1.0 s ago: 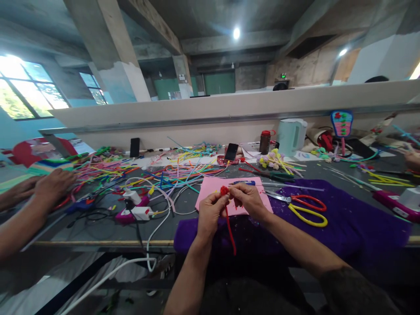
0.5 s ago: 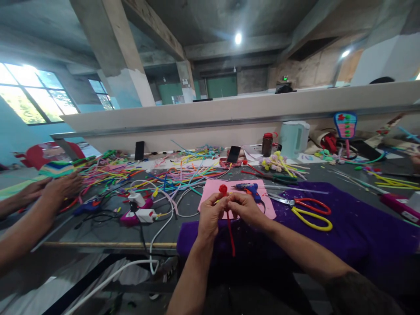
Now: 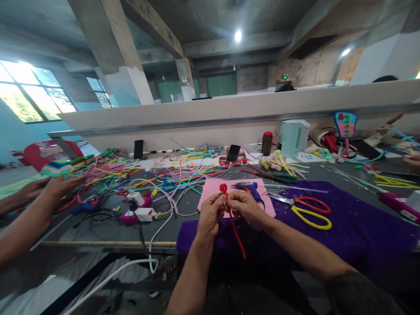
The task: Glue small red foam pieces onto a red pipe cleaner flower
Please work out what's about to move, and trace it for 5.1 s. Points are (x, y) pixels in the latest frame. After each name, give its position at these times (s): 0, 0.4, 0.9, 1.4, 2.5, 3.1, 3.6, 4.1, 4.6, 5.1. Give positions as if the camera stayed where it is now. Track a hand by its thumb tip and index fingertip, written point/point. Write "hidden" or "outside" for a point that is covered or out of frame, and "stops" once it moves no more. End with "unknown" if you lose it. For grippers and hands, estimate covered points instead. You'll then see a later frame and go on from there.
left hand: (226, 197)/(226, 195) (226, 197)/(228, 195) (227, 198)/(225, 201) (225, 199)/(225, 203) (228, 202)/(227, 205) (229, 203)/(228, 206) (222, 198)/(222, 200) (223, 199)/(223, 200) (222, 199)/(220, 201) (224, 201)/(224, 202)
right hand: (227, 202)/(230, 208) (226, 204)/(229, 211) (226, 206)/(227, 212) (226, 205)/(229, 210) (230, 200)/(232, 202) (230, 198)/(233, 201) (228, 203)/(231, 207) (225, 208)/(228, 214) (236, 194)/(237, 198) (253, 186)/(252, 186)

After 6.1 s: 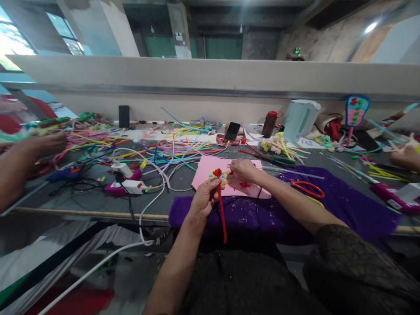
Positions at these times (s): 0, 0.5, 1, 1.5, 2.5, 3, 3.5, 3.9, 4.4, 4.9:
blue hot glue gun: (254, 166) (254, 166) (254, 166) (254, 166) (254, 166) (254, 166) (254, 166) (254, 166) (253, 167) (253, 148)
left hand: (220, 180)/(221, 182) (221, 181)/(221, 183) (221, 181)/(221, 184) (222, 177)/(223, 181) (230, 180)/(229, 185) (229, 181)/(229, 187) (230, 182)/(230, 187) (229, 179)/(227, 186) (229, 181)/(227, 186) (224, 178)/(224, 183)
right hand: (233, 172)/(233, 171) (240, 174)/(236, 173) (238, 174)/(235, 173) (233, 175)/(230, 176) (231, 182)/(232, 184) (233, 182)/(233, 183) (234, 183)/(232, 185) (256, 160)/(257, 166) (249, 174)/(255, 176) (257, 156)/(255, 158)

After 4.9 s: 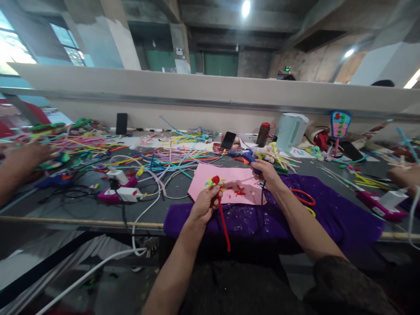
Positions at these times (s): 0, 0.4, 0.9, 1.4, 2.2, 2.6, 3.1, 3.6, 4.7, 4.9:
blue hot glue gun: (247, 157) (244, 161) (243, 163) (244, 174) (237, 182) (236, 183) (237, 184) (238, 182) stops
right hand: (252, 165)/(251, 166) (245, 178)/(243, 172) (244, 176)/(241, 170) (246, 178)/(240, 179) (239, 191)/(238, 197) (238, 193)/(240, 198) (237, 194)/(239, 197) (239, 192)/(236, 193) (241, 187)/(246, 201) (240, 187)/(242, 199)

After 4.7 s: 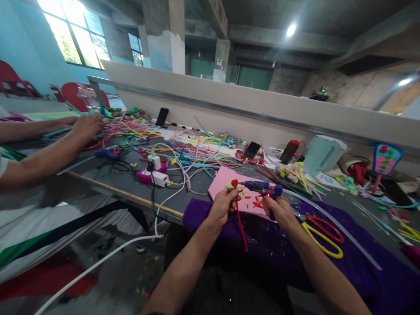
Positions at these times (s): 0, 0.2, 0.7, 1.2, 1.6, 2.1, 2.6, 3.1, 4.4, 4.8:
blue hot glue gun: (269, 188) (267, 188) (269, 187) (266, 190) (265, 192) (264, 194) (265, 192) (274, 187) stops
right hand: (265, 197)/(267, 213) (264, 197)/(264, 210) (265, 196)/(266, 209) (263, 200)/(266, 213) (261, 201)/(265, 213) (261, 204)/(265, 215) (263, 201)/(265, 213) (278, 186)/(265, 189) stops

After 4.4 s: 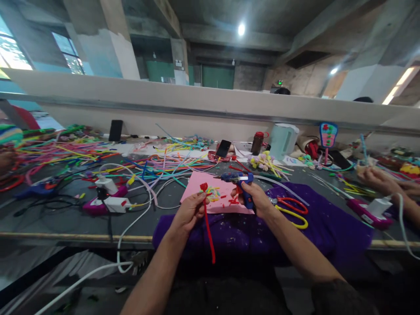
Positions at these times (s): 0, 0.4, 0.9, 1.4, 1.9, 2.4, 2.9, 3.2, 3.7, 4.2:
red pipe cleaner flower: (205, 206) (204, 212) (206, 212) (196, 205) stops
blue hot glue gun: (243, 180) (242, 182) (242, 182) (234, 183) (212, 189) (211, 187) (213, 185) (206, 185) (213, 191) (214, 194)
left hand: (208, 195)/(208, 201) (207, 199)/(206, 205) (205, 199)/(204, 200) (210, 197)/(208, 194) (213, 197)/(213, 189) (215, 197)/(213, 187) (217, 201)/(220, 195) (211, 201)/(215, 197) (216, 208)/(216, 201) (218, 211)/(220, 206)
right hand: (243, 183)/(235, 185) (242, 185)/(236, 188) (242, 186)/(236, 191) (232, 188)/(225, 191) (216, 197)/(209, 189) (216, 216)/(214, 210) (217, 215)/(214, 204) (231, 215)/(226, 205) (234, 196)/(232, 191) (236, 197)/(232, 197)

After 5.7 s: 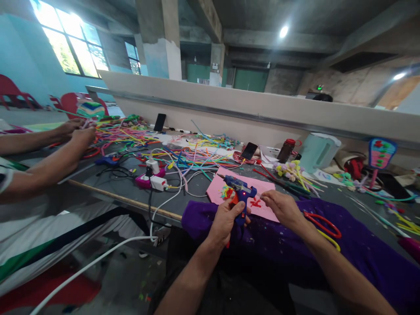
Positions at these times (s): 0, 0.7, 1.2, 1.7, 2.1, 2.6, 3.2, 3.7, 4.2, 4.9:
red pipe cleaner flower: (229, 195) (229, 195) (229, 195) (229, 195) (232, 205) (229, 199) (235, 195) (237, 198) stops
blue hot glue gun: (242, 189) (243, 188) (248, 179) (278, 191) (275, 187) (275, 187) (277, 188) (276, 189) (273, 191) (271, 194)
left hand: (245, 202)/(246, 203) (246, 200)/(247, 199) (254, 193)/(256, 188) (278, 209)/(280, 201) (230, 197)/(227, 200) (234, 193)/(231, 198) (236, 191)/(237, 191) (238, 192)/(235, 196) (241, 194)/(236, 197) (242, 195)/(237, 198)
right hand: (265, 199)/(261, 200) (265, 196)/(262, 194) (267, 210)/(266, 199) (274, 213)/(274, 211) (269, 202)/(269, 197) (271, 202)/(267, 196) (270, 203)/(270, 197) (272, 201)/(267, 197) (272, 203)/(263, 200) (268, 206)/(263, 211)

